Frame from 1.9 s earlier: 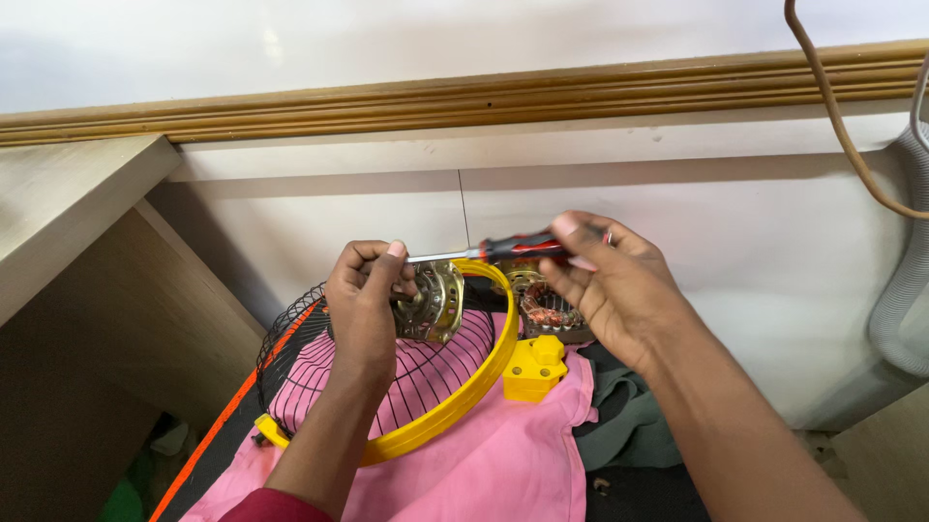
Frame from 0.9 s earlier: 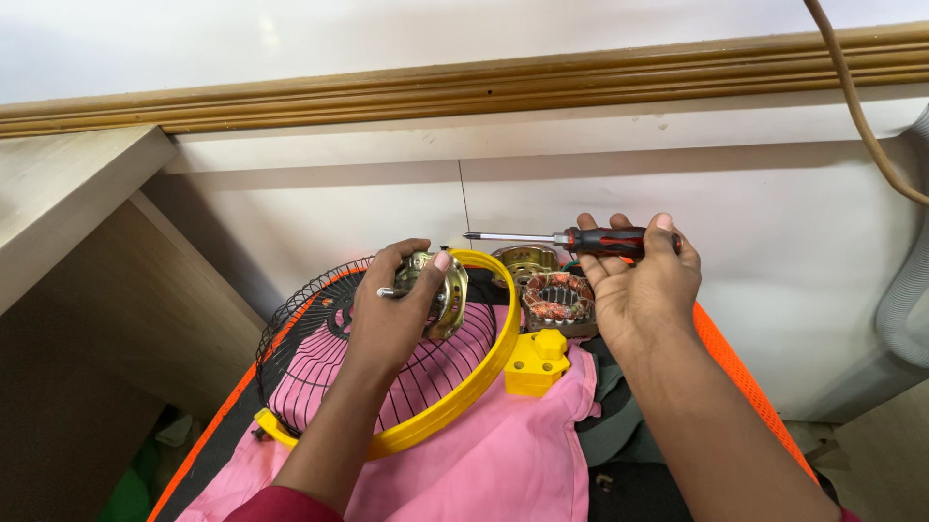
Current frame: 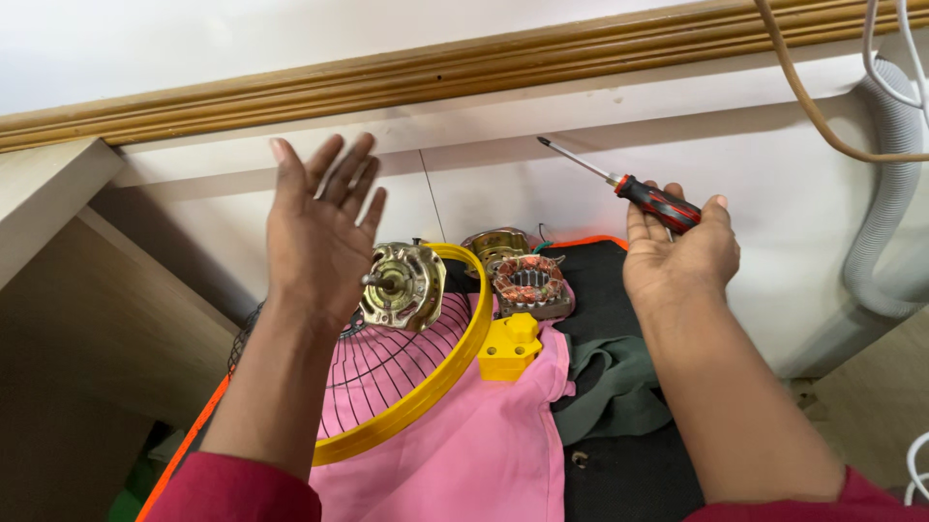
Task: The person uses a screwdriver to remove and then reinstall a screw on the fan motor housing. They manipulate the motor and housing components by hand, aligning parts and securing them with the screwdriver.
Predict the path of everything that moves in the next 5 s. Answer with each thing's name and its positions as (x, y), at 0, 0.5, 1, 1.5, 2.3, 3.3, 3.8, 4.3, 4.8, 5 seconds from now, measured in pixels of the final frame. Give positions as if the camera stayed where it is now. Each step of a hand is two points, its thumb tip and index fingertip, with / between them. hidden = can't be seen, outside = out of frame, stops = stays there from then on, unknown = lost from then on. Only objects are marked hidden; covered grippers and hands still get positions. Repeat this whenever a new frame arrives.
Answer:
red and black screwdriver: (630, 188) (606, 188) (609, 183) (611, 187) (567, 213) (539, 237) (544, 234) (577, 215) (536, 193) (527, 180)
metal motor housing with rotor shaft: (401, 286) (401, 286) (401, 286) (401, 286) (402, 270) (341, 261) (380, 247) (447, 273) (448, 288) (450, 288)
left hand: (272, 149)/(339, 139) (361, 176)/(422, 175) (417, 147)/(486, 143) (459, 178)/(468, 159) (356, 232)/(376, 224) (255, 256)/(321, 220) (404, 250)/(374, 224) (480, 303)/(444, 251) (472, 290)/(447, 270) (474, 289)/(447, 262)
right hand: (725, 204)/(700, 205) (699, 207)/(660, 202) (711, 202)/(671, 191) (684, 208)/(655, 205) (621, 206)/(605, 213) (586, 219)/(614, 226) (588, 213)/(628, 216) (607, 186)/(693, 163) (529, 156)/(621, 99) (517, 144)/(599, 72)

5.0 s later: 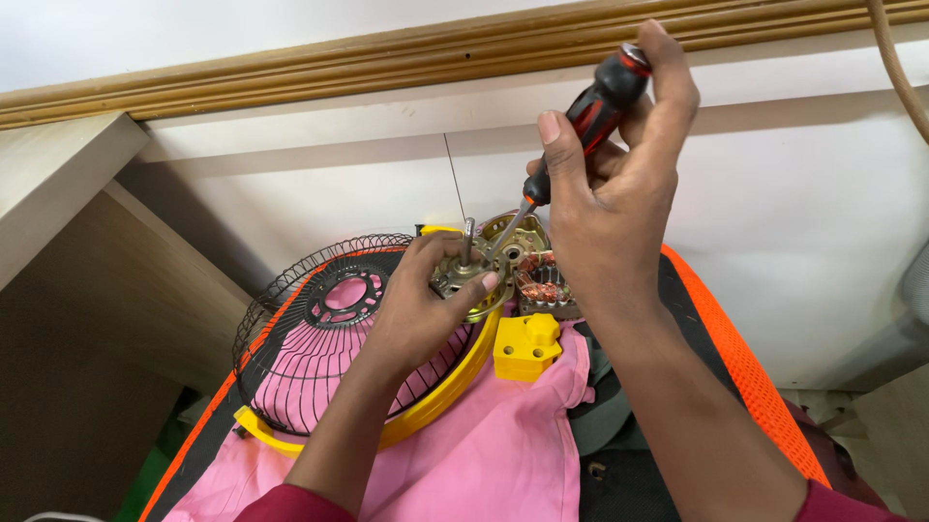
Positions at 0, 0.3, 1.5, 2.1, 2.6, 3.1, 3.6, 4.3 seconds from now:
red and black screwdriver: (559, 164) (550, 148) (507, 150) (514, 150) (515, 153) (522, 148) (525, 163) (524, 167)
left hand: (494, 280)/(465, 251) (491, 281)/(457, 247) (497, 290)/(486, 278) stops
right hand: (549, 123)/(649, 37) (531, 107)/(612, 18) (490, 137)/(526, 21) (495, 114)/(527, 22) (508, 104)/(529, 17) (491, 118)/(541, 11) (517, 109)/(553, 36) (506, 124)/(549, 52)

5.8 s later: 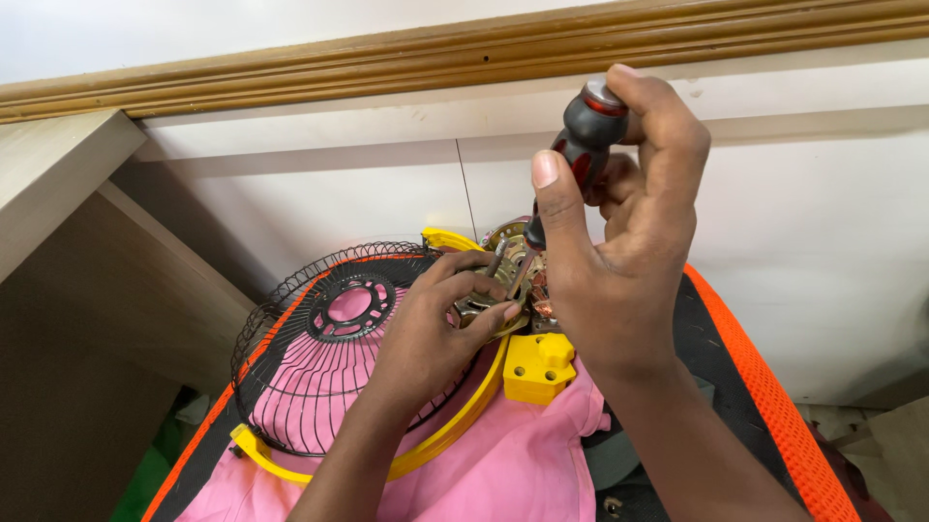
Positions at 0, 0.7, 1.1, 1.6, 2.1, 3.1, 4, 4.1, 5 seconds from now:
red and black screwdriver: (557, 196) (562, 191) (558, 188) (539, 191) (567, 182) (556, 174) (548, 167) (549, 168) (524, 162)
left hand: (516, 311)/(500, 297) (516, 314)/(501, 297) (514, 313)/(507, 293) (504, 296)/(507, 286) (504, 303)/(507, 287) (519, 308)/(505, 294) stops
right hand: (544, 153)/(617, 77) (556, 173)/(654, 74) (524, 207)/(542, 180) (505, 223)/(514, 207) (534, 180)/(651, 69) (535, 152)/(585, 46) (523, 145)/(561, 33) (525, 140)/(559, 37) (488, 147)/(524, 32)

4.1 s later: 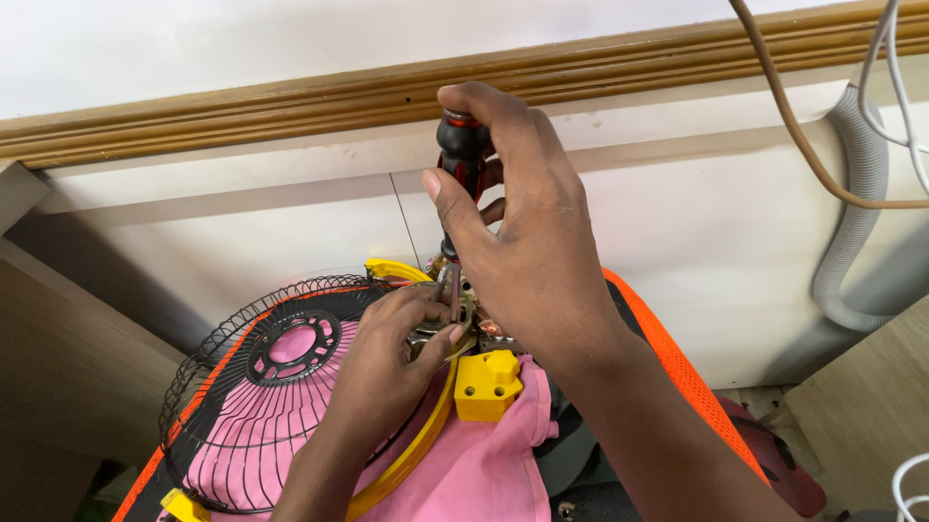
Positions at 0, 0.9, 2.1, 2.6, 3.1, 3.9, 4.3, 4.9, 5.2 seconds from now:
red and black screwdriver: (457, 203) (431, 200) (437, 210) (448, 202) (447, 202) (457, 219) (452, 222) (478, 217) (584, 264)
right hand: (433, 179)/(452, 89) (398, 187)/(417, 88) (422, 176)/(420, 91) (415, 183)/(437, 87) (437, 186)/(444, 89) (449, 191)/(457, 101) (446, 199)/(450, 105) (492, 201)/(509, 120) (625, 178)/(633, 157)

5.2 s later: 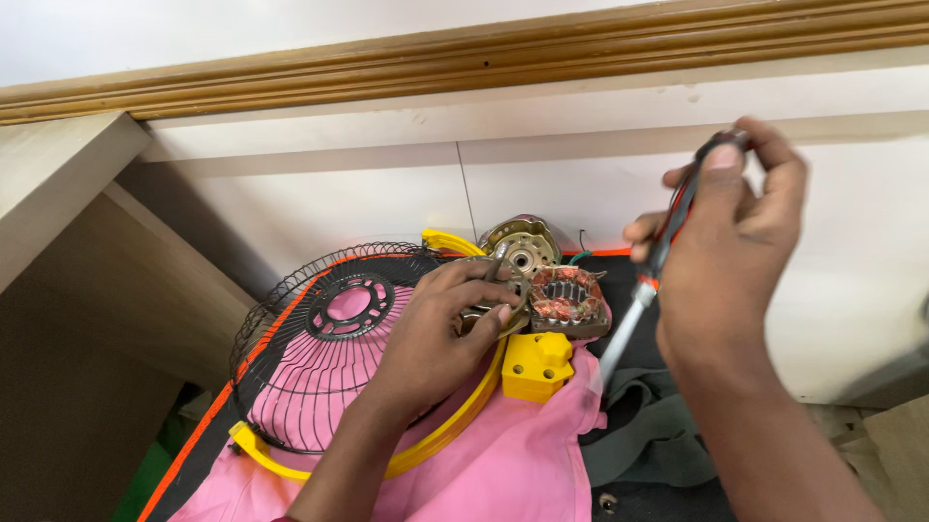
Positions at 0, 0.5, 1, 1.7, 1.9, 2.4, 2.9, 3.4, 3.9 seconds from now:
red and black screwdriver: (662, 249) (583, 304) (568, 280) (566, 282) (567, 282) (568, 279) (555, 277) stops
left hand: (507, 315)/(511, 298) (508, 312)/(504, 304) (510, 309)/(512, 296) (517, 305)/(506, 298) (516, 306)/(506, 291) (512, 306)/(516, 291) (503, 298)/(505, 280) stops
right hand: (724, 155)/(734, 132) (540, 266)/(564, 251) (537, 273)/(561, 250) (535, 272)/(558, 246) (535, 272)/(558, 246) (536, 271)/(558, 248) (523, 273)/(543, 239) stops

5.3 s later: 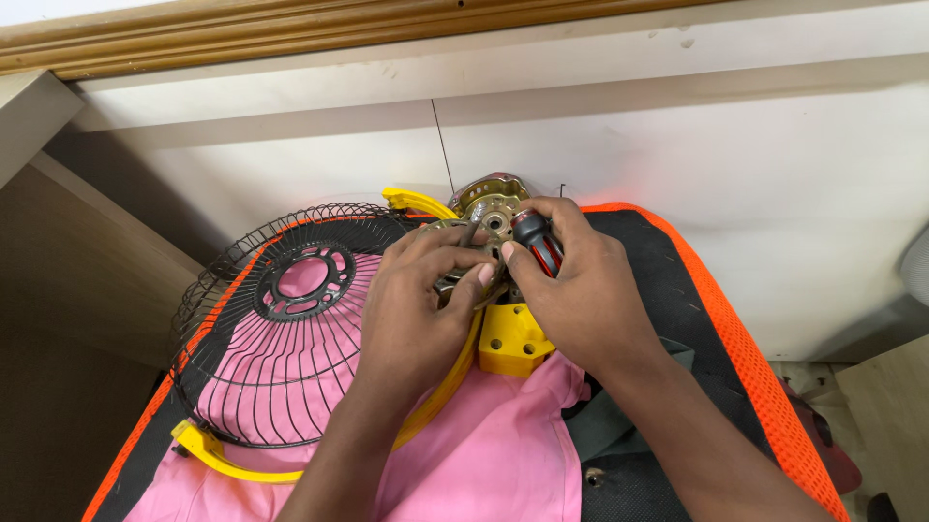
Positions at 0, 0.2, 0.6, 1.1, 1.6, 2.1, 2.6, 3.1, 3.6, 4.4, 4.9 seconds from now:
red and black screwdriver: (543, 251) (543, 251) (542, 251) (542, 248) (544, 249) (544, 250) (545, 250) (544, 250) (546, 248) (615, 321) hidden
left hand: (490, 271)/(485, 257) (497, 276)/(474, 264) (497, 277)/(481, 265) (497, 281)/(481, 253) (498, 277)/(484, 252) (496, 272)/(490, 256) (500, 275)/(480, 265) (497, 274)/(498, 249) (502, 272)/(485, 266) (496, 294)/(488, 229) (472, 286)/(464, 244)
right hand: (507, 248)/(528, 212) (506, 247)/(527, 210) (507, 247)/(528, 209) (507, 246)/(528, 209) (507, 245)/(528, 208) (511, 247)/(534, 210) (509, 247)/(531, 209) (510, 247)/(530, 211) (512, 246)/(532, 212) (581, 245)/(614, 220) (502, 262)/(514, 251)

